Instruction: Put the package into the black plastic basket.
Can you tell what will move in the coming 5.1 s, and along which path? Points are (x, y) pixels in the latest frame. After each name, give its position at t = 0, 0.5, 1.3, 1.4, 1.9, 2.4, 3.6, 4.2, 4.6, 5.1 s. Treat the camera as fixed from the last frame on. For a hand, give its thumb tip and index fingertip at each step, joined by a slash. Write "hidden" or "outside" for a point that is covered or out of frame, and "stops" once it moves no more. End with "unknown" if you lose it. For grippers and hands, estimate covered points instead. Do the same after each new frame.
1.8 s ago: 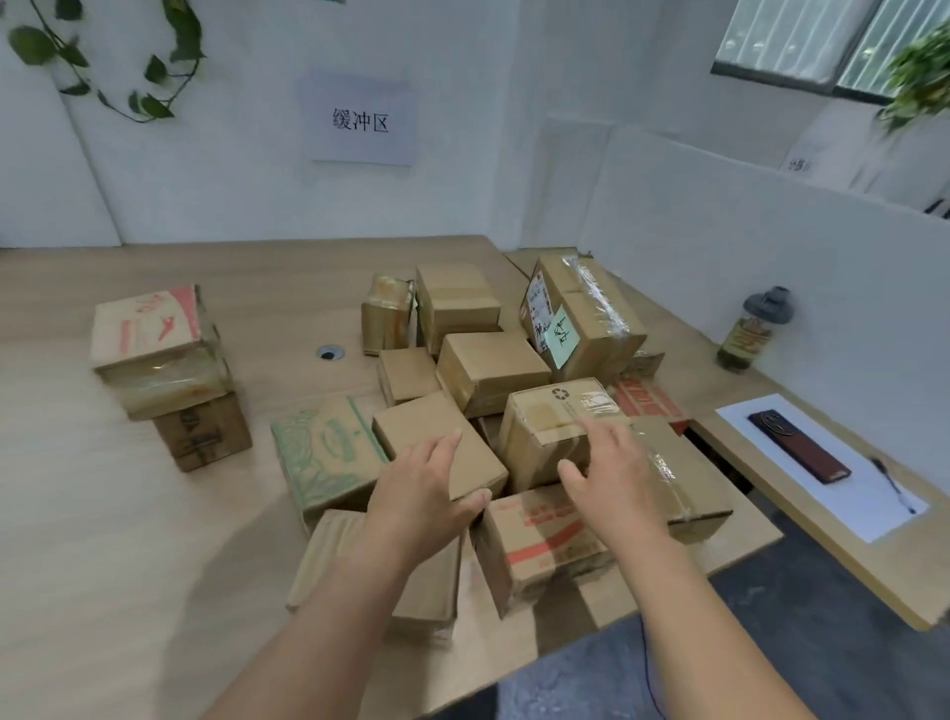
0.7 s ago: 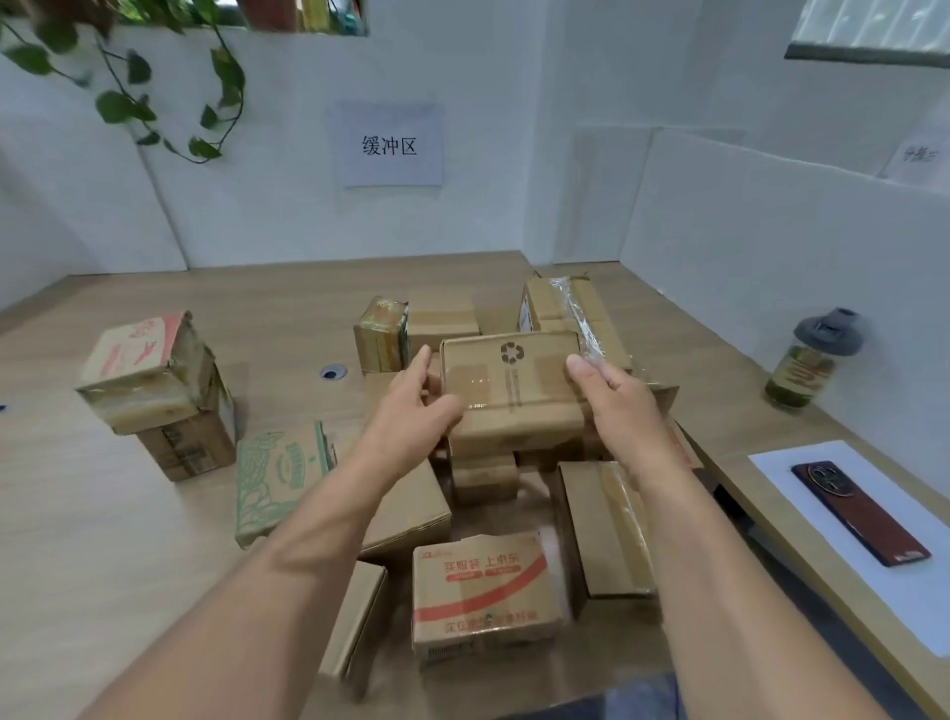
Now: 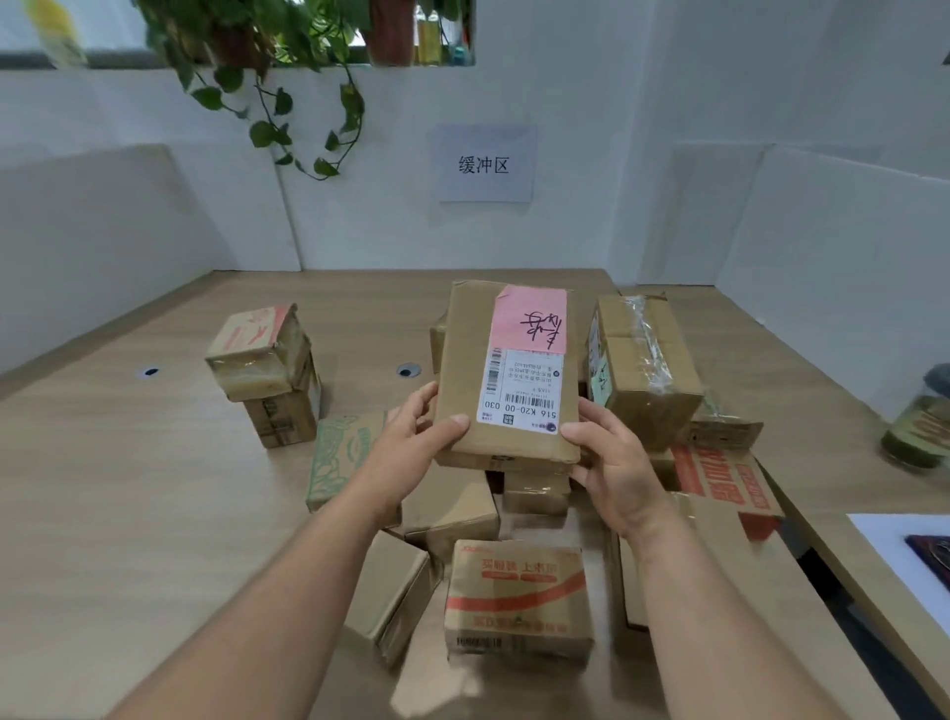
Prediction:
cardboard box with pink note and recycling mark: (509, 374) (417, 392) outside outside hidden hidden hidden hidden hidden hidden
left hand: (471, 416)/(447, 377) (392, 476)/(339, 411) outside outside unknown
right hand: (559, 431)/(555, 399) (469, 477)/(473, 407) outside outside outside unknown

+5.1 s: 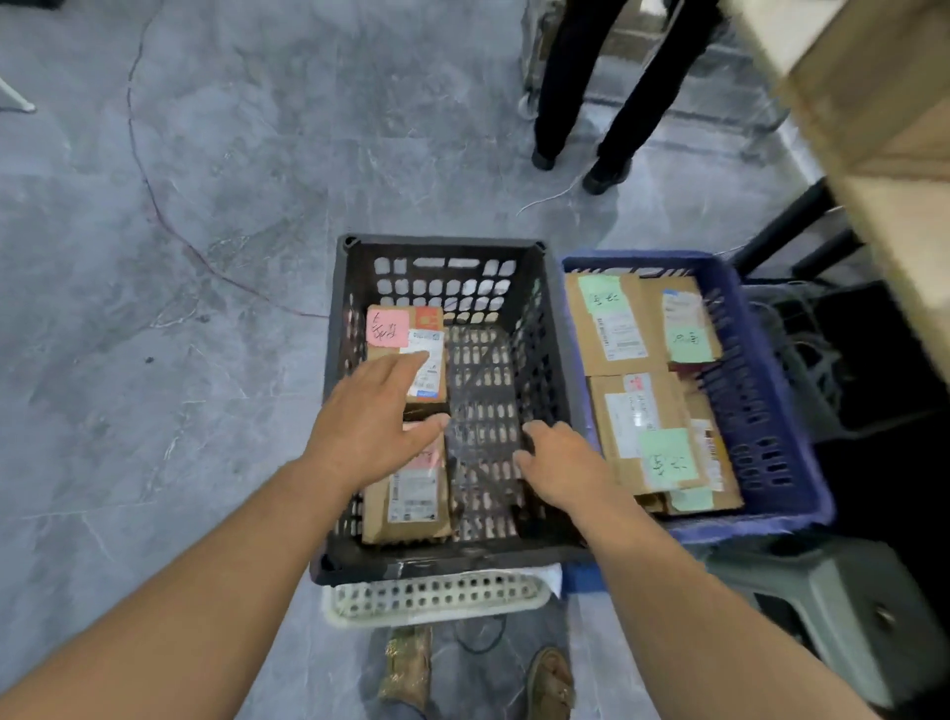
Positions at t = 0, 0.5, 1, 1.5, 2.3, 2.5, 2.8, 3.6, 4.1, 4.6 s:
left hand: (448, 412)/(426, 342) (829, 502)/(795, 381) outside unknown
right hand: (516, 446)/(526, 426) outside unknown

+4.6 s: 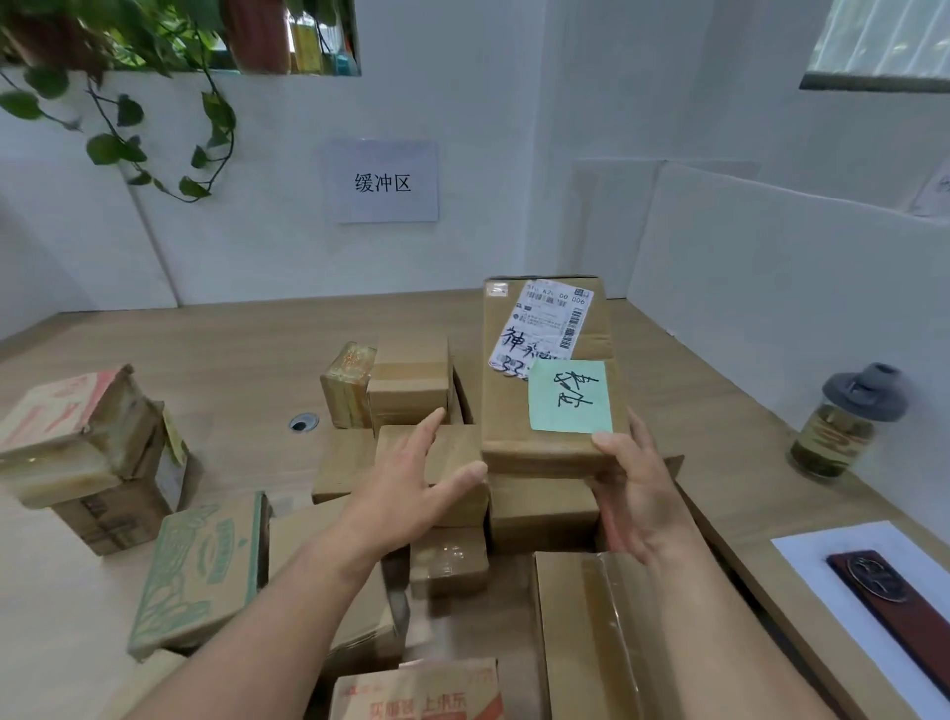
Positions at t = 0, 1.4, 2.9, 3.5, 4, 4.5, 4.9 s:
large taped box with green note and scribbled label: (546, 374) outside hidden hidden hidden hidden hidden
right hand: (585, 440)/(595, 397) outside unknown

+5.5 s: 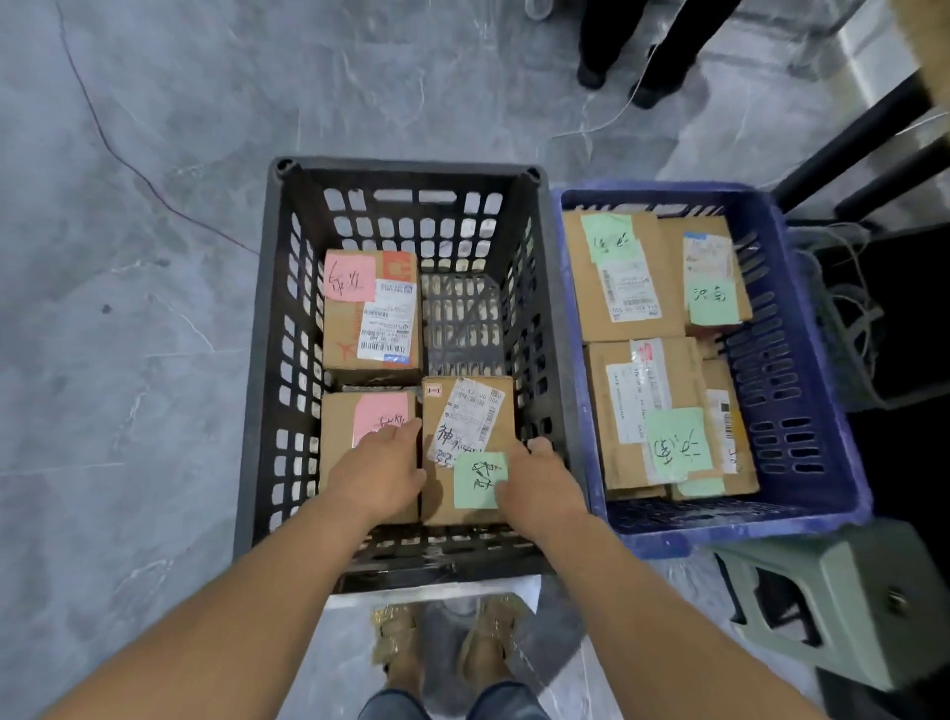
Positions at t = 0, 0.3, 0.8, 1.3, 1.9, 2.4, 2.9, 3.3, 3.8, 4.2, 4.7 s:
left hand: (424, 466)/(419, 413) (481, 455)/(465, 370) outside unknown
right hand: (508, 482)/(508, 449) (616, 469)/(628, 419) outside unknown

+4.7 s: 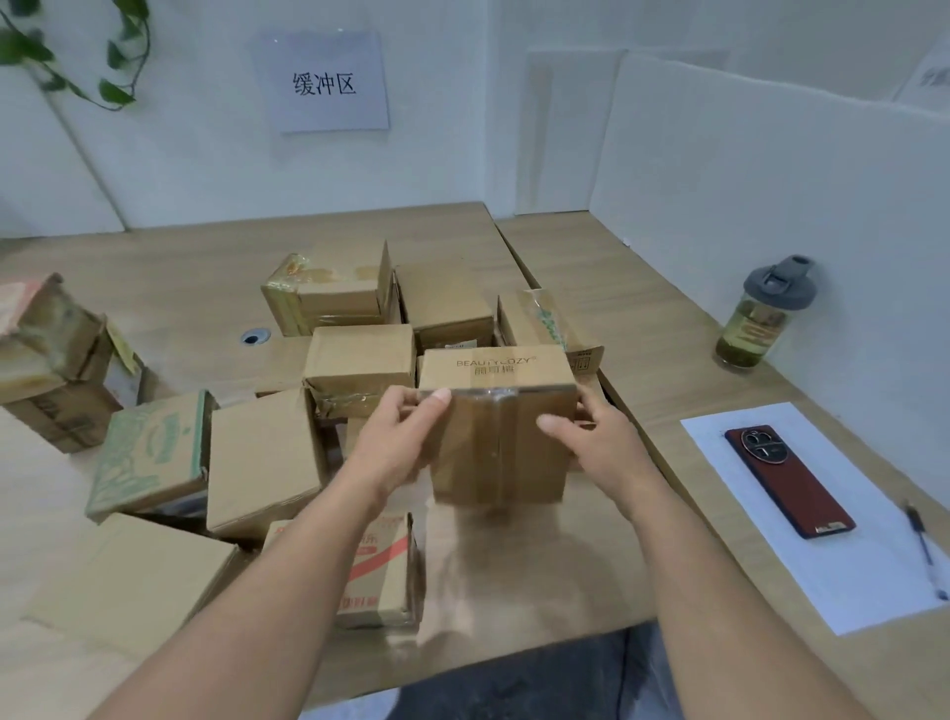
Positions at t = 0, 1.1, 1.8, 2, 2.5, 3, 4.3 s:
flat taped box with green note and printed text: (499, 423) (319, 388) outside outside hidden hidden hidden
left hand: (445, 390)/(440, 405) (265, 453)/(206, 390) outside outside unknown
right hand: (537, 411)/(542, 388) (400, 462)/(399, 383) outside outside unknown

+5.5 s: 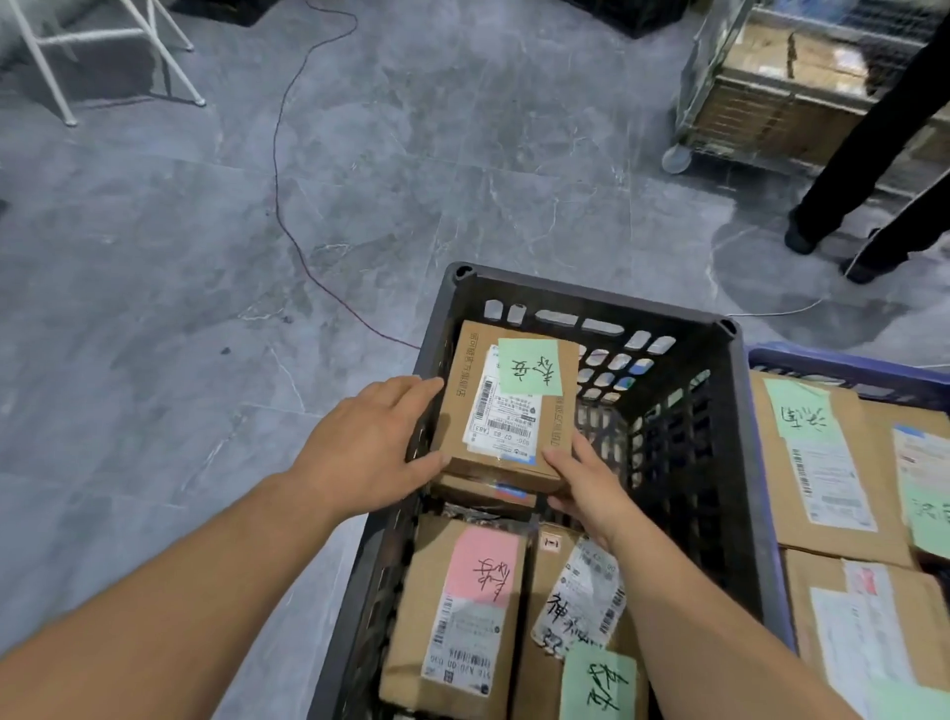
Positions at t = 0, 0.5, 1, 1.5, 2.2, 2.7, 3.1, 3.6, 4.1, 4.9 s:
left hand: (455, 444)/(444, 362) (521, 470)/(506, 357) outside unknown
right hand: (542, 447)/(546, 419) (654, 506)/(668, 459) unknown

